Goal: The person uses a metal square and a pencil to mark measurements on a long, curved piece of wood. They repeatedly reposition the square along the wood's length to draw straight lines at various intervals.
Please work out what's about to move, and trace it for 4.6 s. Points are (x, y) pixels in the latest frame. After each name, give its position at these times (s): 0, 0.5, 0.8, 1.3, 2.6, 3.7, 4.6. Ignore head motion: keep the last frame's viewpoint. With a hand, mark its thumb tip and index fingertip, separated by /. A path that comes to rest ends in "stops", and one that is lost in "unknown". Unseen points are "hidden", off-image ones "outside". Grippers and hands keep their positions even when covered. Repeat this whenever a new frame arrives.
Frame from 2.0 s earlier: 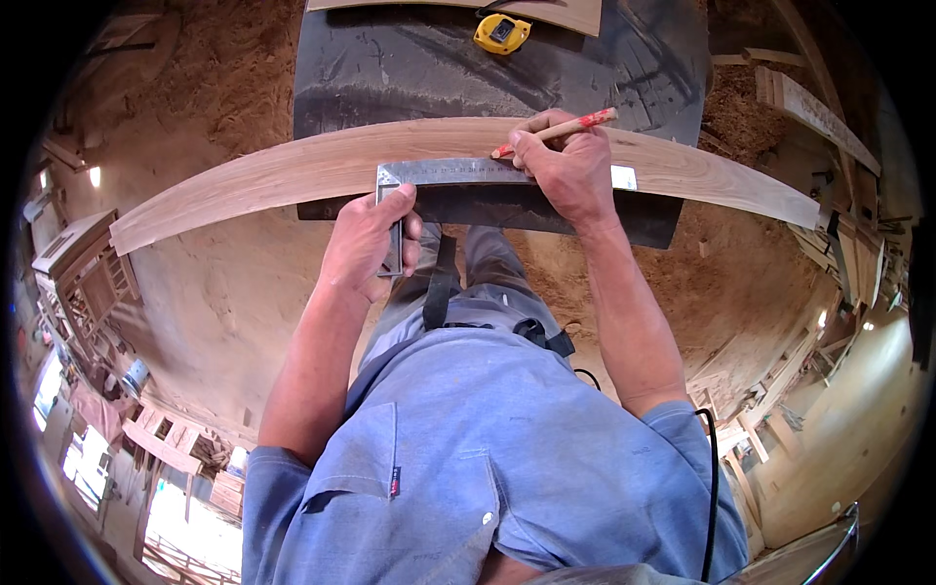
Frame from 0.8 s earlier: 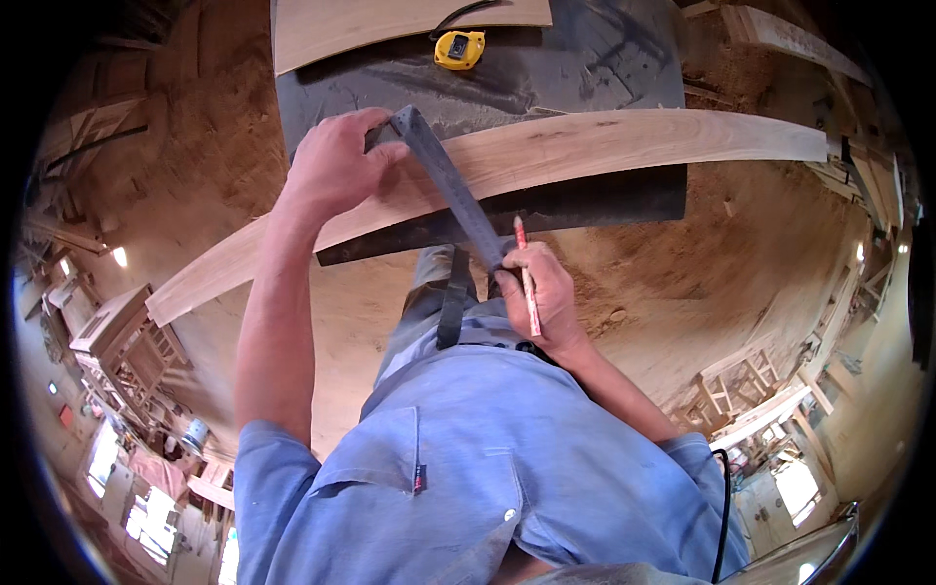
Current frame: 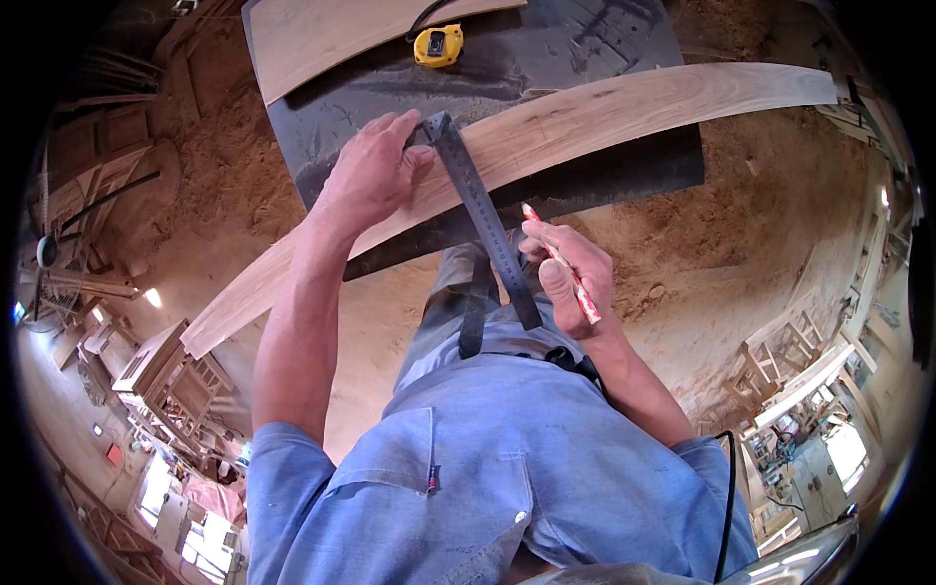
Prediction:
metal try square: (472, 197) (475, 196) (474, 195) (473, 194) (414, 221) (424, 206) (424, 202)
red and tan carpenter pencil: (562, 263) (533, 247) (537, 240) (500, 175) (562, 163) (580, 147) (584, 143)
left hand: (424, 152)/(409, 114) (425, 152)/(414, 116) (425, 151)/(417, 117) (423, 149)/(419, 117) (356, 270)/(364, 284) (354, 243)/(370, 262) (359, 241)/(368, 261)
right hand: (532, 261)/(533, 237) (511, 249)/(517, 229) (522, 240)/(522, 214) (489, 183)/(488, 152) (553, 187)/(538, 157) (564, 168)/(555, 135) (567, 166)/(561, 133)

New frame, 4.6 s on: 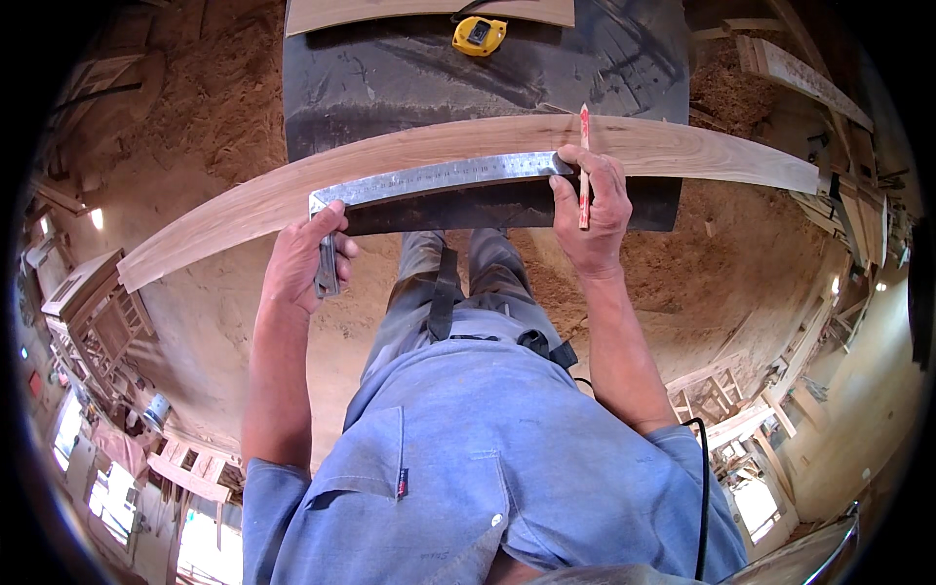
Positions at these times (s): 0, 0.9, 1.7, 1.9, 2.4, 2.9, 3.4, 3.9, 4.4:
red and tan carpenter pencil: (585, 167) (585, 167) (584, 166) (585, 167) (577, 141) (526, 130) stops
right hand: (560, 182)/(568, 151) (556, 181)/(566, 152) (556, 179)/(566, 152) (558, 176)/(568, 150) (559, 129)/(546, 137) (488, 127)/(492, 144) (485, 128)/(490, 139) (491, 140)/(490, 141) (488, 139)/(486, 143)

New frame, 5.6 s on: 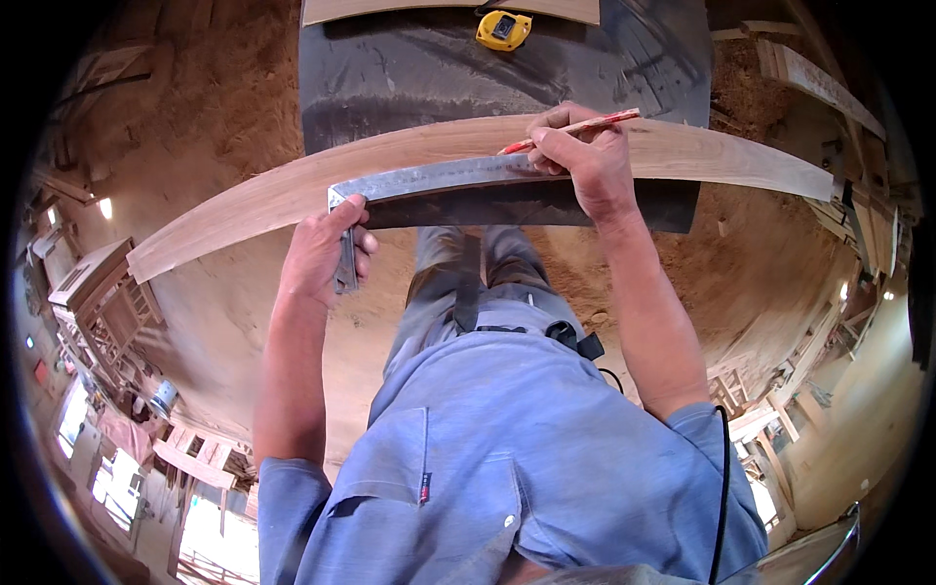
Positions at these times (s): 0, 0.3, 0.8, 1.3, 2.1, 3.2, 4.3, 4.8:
red and tan carpenter pencil: (569, 130) (558, 136) (605, 129) (599, 135) (551, 139) (551, 134) (595, 169) (594, 169)
right hand: (536, 138)/(531, 137) (527, 143)/(523, 137) (574, 123)/(572, 118) (567, 134)/(563, 128) (520, 151)/(513, 143) (520, 143)/(515, 139) (565, 174)/(573, 148) (562, 175)/(571, 149)

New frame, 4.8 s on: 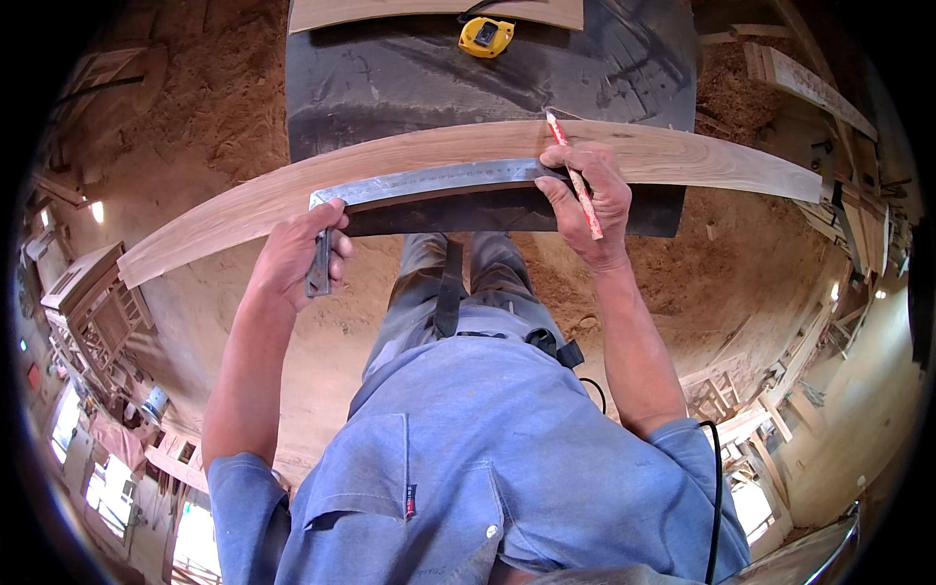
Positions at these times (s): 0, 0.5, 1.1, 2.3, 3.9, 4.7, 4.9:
metal try square: (415, 181) (413, 182) (413, 183) (417, 182) (448, 189) stops
red and tan carpenter pencil: (575, 174) (574, 176) (575, 175) (576, 174) (506, 278) (489, 255) (493, 243)
left hand: (337, 198)/(340, 222) (335, 200)/(340, 224) (334, 201)/(340, 224) (338, 201)/(343, 224) (397, 136)/(404, 106) (396, 137)/(401, 114) (396, 136)/(397, 118)
right hand: (543, 181)/(551, 155) (542, 184)/(549, 155) (542, 182)/(549, 157) (545, 181)/(553, 157) (489, 275)/(498, 244) (473, 265)/(484, 235) (485, 250)/(494, 218)

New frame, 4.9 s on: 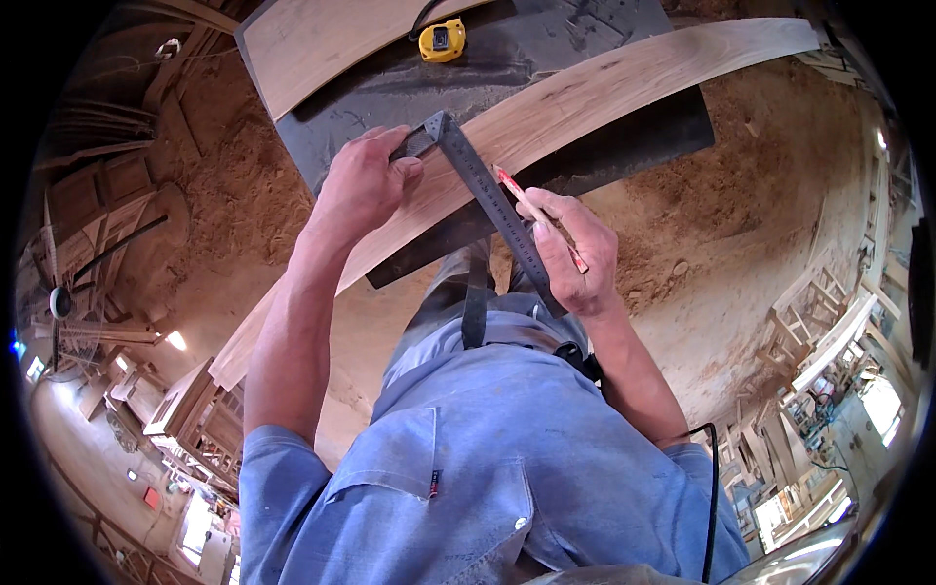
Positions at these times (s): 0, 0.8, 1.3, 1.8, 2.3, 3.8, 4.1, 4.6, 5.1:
metal try square: (483, 186) (486, 189) (485, 189) (487, 189) (485, 191) (520, 151) (513, 156) (541, 223) (562, 240)
red and tan carpenter pencil: (540, 218) (540, 225) (541, 195) (530, 195) (536, 237) (644, 77) (651, 77) (624, 106) (585, 120)
left hand: (412, 163)/(405, 147) (414, 162)/(407, 142) (411, 163)/(404, 147) (415, 166)/(410, 138) (411, 162)/(405, 150) (451, 207)/(468, 229) (445, 209)/(462, 228) (480, 256)/(488, 283) (519, 263)/(517, 283)
right hand: (535, 227)/(531, 195) (534, 230)/(525, 199) (540, 212)/(535, 184) (529, 207)/(515, 170) (550, 256)/(543, 235) (647, 111)/(633, 81) (647, 104)/(636, 73) (600, 112)/(590, 98) (560, 115)/(556, 118)

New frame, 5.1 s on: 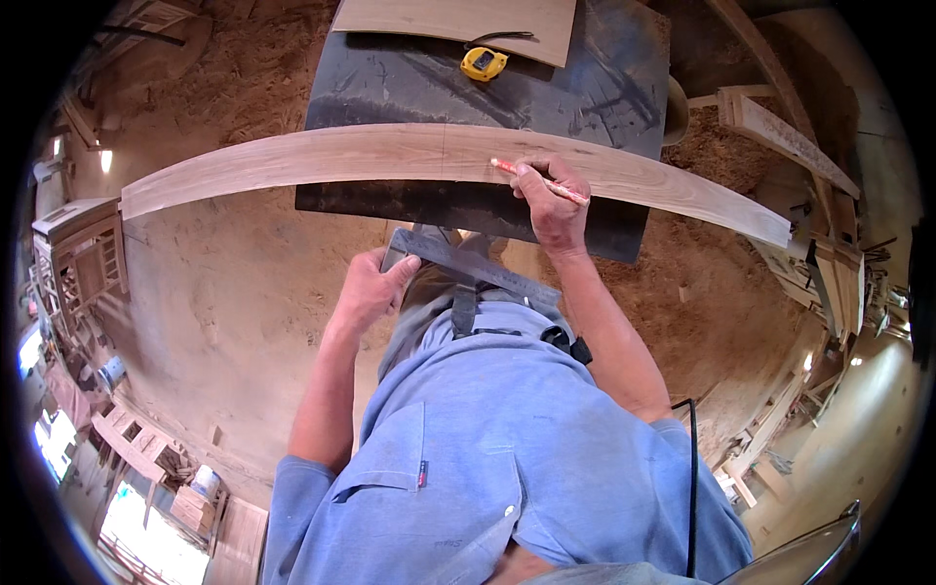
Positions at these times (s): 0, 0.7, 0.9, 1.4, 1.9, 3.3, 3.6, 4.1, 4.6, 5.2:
metal try square: (464, 262) (468, 268) (473, 267) (472, 265) (476, 239) (431, 187) (396, 185) (394, 179) (394, 177) (428, 184)
red and tan carpenter pencil: (540, 180) (545, 166) (553, 166) (573, 177) (610, 202) (584, 204) (545, 213) (538, 215) (539, 214) (574, 213)
left hand: (419, 257)/(407, 275) (428, 262)/(414, 280) (427, 257)/(414, 279) (409, 245)/(413, 269) (405, 228)/(412, 247) (344, 197)/(359, 215) (303, 195)/(319, 215) (304, 185)/(317, 207) (309, 182)/(318, 205) (339, 183)/(347, 208)
right hand: (524, 164)/(519, 167) (530, 157)/(521, 158) (523, 161)/(517, 165) (559, 160)/(550, 164) (599, 185)/(592, 184) (565, 204)/(572, 178) (533, 223)/(538, 191) (529, 225)/(529, 192) (533, 223)/(530, 192) (558, 215)/(564, 192)

